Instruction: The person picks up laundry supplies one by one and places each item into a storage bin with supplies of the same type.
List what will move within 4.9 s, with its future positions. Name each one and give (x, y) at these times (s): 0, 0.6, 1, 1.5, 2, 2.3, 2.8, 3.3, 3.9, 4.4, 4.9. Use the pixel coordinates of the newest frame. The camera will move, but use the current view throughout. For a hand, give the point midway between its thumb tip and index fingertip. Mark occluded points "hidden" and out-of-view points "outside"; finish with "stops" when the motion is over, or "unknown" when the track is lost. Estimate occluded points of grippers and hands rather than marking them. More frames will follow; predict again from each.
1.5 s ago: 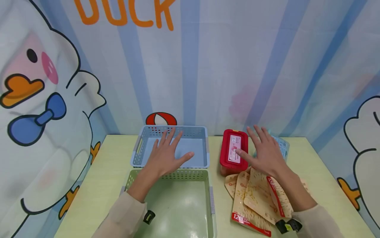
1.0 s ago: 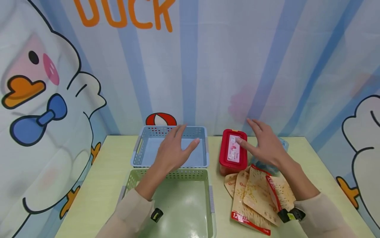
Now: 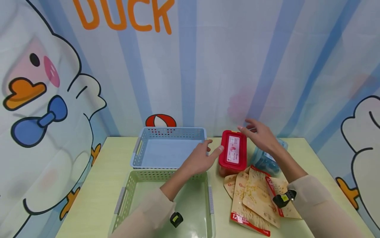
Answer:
red lidded laundry pod box: (233, 153) (233, 153) (233, 153) (233, 152) (233, 152) (233, 153) (233, 151) (233, 143) (228, 136) (222, 134) (216, 130)
left hand: (215, 143) (219, 150) (219, 155) (221, 157) (221, 157) (221, 157) (221, 157) (221, 147) (214, 140) (206, 137) (198, 131)
right hand: (237, 124) (236, 127) (237, 130) (235, 135) (235, 136) (235, 136) (235, 135) (236, 125) (235, 117) (233, 116) (231, 115)

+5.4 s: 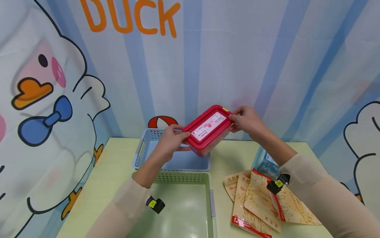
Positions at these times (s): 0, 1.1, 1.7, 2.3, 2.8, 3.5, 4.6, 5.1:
red lidded laundry pod box: (208, 130) (198, 130) (192, 129) (187, 129) (184, 134) (185, 139) stops
left hand: (188, 129) (174, 124) (167, 121) (166, 127) (163, 130) (165, 135) (168, 136) (169, 137)
right hand: (226, 117) (218, 120) (212, 122) (206, 124) (203, 129) (204, 136) (205, 140) (205, 140)

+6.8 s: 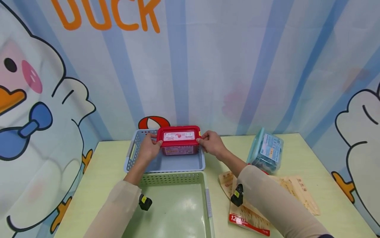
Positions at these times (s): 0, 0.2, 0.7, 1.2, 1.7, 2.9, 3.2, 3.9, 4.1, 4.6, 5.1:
left hand: (161, 137) (161, 136) (163, 132) (180, 131) (191, 132) (207, 133) (218, 140) (235, 143) (239, 142) (244, 149) (249, 155)
right hand: (199, 138) (199, 138) (199, 138) (200, 138) (209, 137) (231, 129) (235, 125) (244, 120) (245, 119) (248, 123) (252, 129)

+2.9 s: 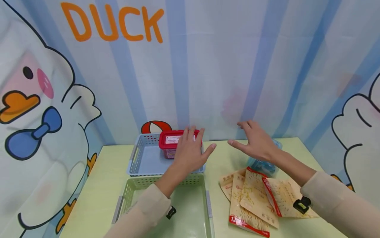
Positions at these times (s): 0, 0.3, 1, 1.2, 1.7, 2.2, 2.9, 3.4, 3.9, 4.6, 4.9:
teal lidded laundry pod box: (264, 161) (264, 161) (264, 161) (264, 161) (264, 161) (264, 161) (265, 156) (263, 153) (252, 148) (242, 143) (238, 141)
left hand: (207, 136) (218, 143) (234, 145) (238, 145) (244, 152) (248, 158) (249, 160) (250, 157) (236, 153) (227, 148) (223, 142)
right hand: (230, 132) (234, 128) (243, 123) (243, 122) (247, 126) (251, 132) (255, 142) (252, 142) (247, 139) (245, 134) (243, 132)

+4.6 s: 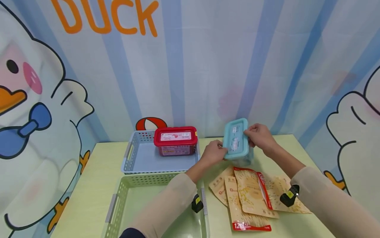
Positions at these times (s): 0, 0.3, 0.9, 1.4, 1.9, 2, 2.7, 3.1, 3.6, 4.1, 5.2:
teal lidded laundry pod box: (238, 141) (234, 140) (228, 138) (225, 137) (218, 138) (216, 137) (203, 134) (196, 134) (189, 136) (182, 139) (175, 148)
left hand: (223, 145) (219, 139) (213, 136) (211, 137) (205, 137) (203, 137) (193, 138) (187, 137) (183, 140) (178, 144) (173, 152)
right hand: (241, 132) (239, 129) (235, 127) (230, 128) (222, 127) (220, 126) (206, 121) (198, 120) (193, 123) (184, 125) (178, 134)

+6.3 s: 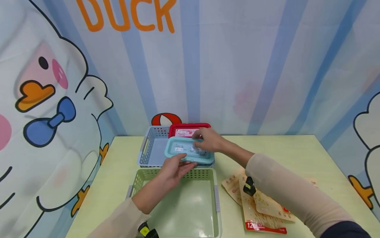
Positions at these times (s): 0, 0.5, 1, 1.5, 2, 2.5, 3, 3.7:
left hand: (186, 150) (183, 151) (183, 151) (182, 152) (191, 159) (205, 160) (220, 157) (242, 156)
right hand: (192, 140) (191, 142) (192, 143) (196, 143) (206, 146) (221, 145) (231, 148) (248, 154)

